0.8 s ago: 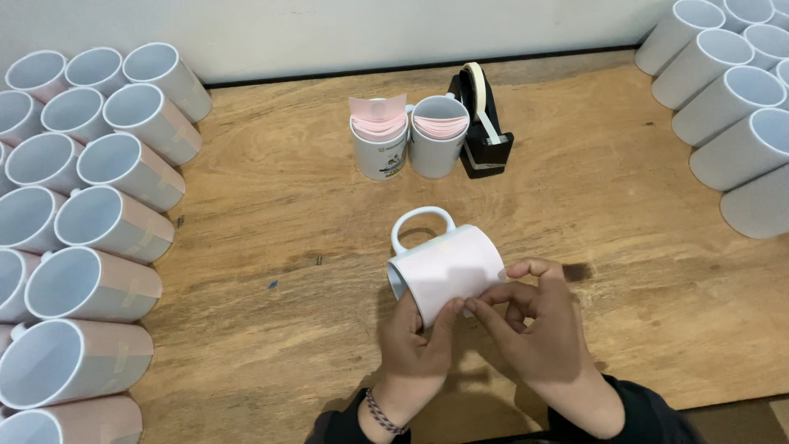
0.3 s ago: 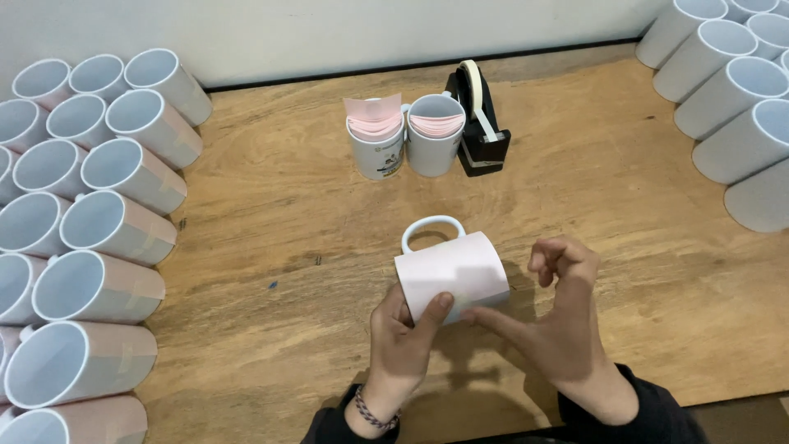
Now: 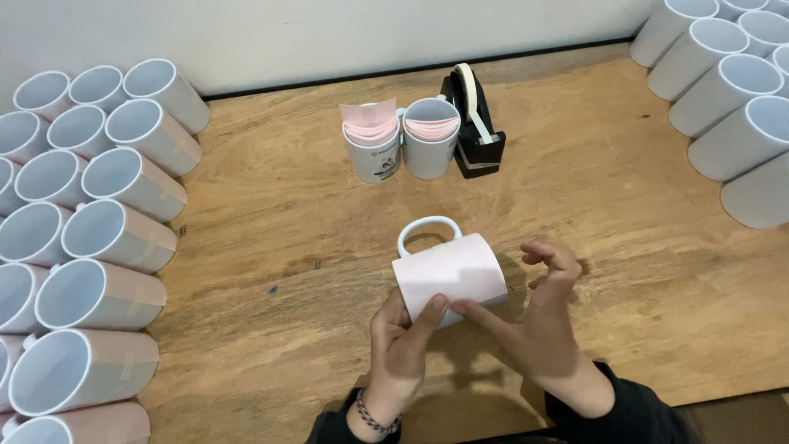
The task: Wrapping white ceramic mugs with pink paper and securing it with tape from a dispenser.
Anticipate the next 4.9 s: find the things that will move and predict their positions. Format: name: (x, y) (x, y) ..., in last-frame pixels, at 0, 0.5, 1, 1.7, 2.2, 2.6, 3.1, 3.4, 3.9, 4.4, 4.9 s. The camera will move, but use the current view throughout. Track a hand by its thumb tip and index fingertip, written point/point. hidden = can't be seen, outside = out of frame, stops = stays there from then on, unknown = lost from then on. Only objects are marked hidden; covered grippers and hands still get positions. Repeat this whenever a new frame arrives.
white mug with pink paper taped on: (450, 277) (460, 289) (476, 316) (476, 326) (475, 323) (475, 316) (435, 287) (409, 281) stops
left hand: (440, 300)/(442, 285) (438, 301)/(445, 281) (450, 340)/(455, 314) (409, 333)/(441, 336) (407, 339)/(443, 334) (415, 360)/(445, 295) (383, 304)/(394, 345) (355, 289)/(401, 263) (359, 284)/(407, 284) (358, 287)/(403, 282) (358, 286)/(397, 301)
right hand: (461, 304)/(532, 248) (468, 321)/(493, 246) (530, 368)/(535, 279) (532, 388)/(542, 311) (521, 394)/(544, 301) (500, 372)/(506, 257) (506, 235)/(477, 209) (414, 178)/(425, 105) (402, 187)/(415, 104) (423, 118)/(427, 94) (418, 112)/(427, 87)

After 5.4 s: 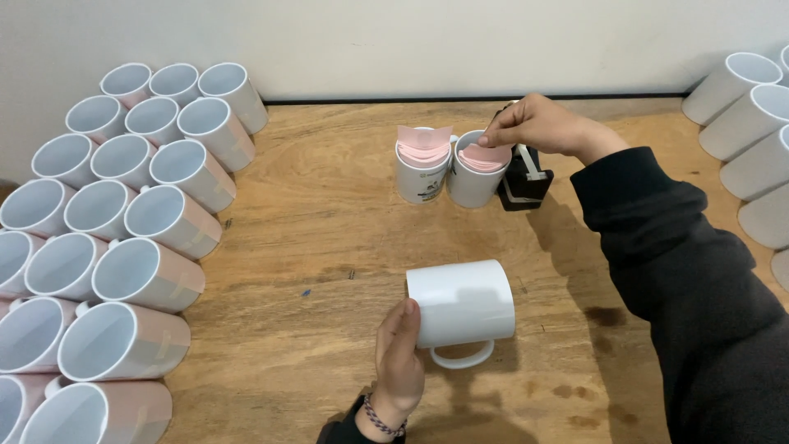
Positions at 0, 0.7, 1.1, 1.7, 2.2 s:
pink paper sheet: (486, 148) (484, 146) (486, 139) (485, 131) (509, 90)
left hand: (408, 301)/(435, 330) (409, 303)/(430, 332) (411, 303)/(449, 311) stops
right hand: (484, 142)/(480, 147) (486, 139)/(482, 137) (494, 125)/(489, 127) (483, 127)/(483, 111) (540, 86)/(545, 70)

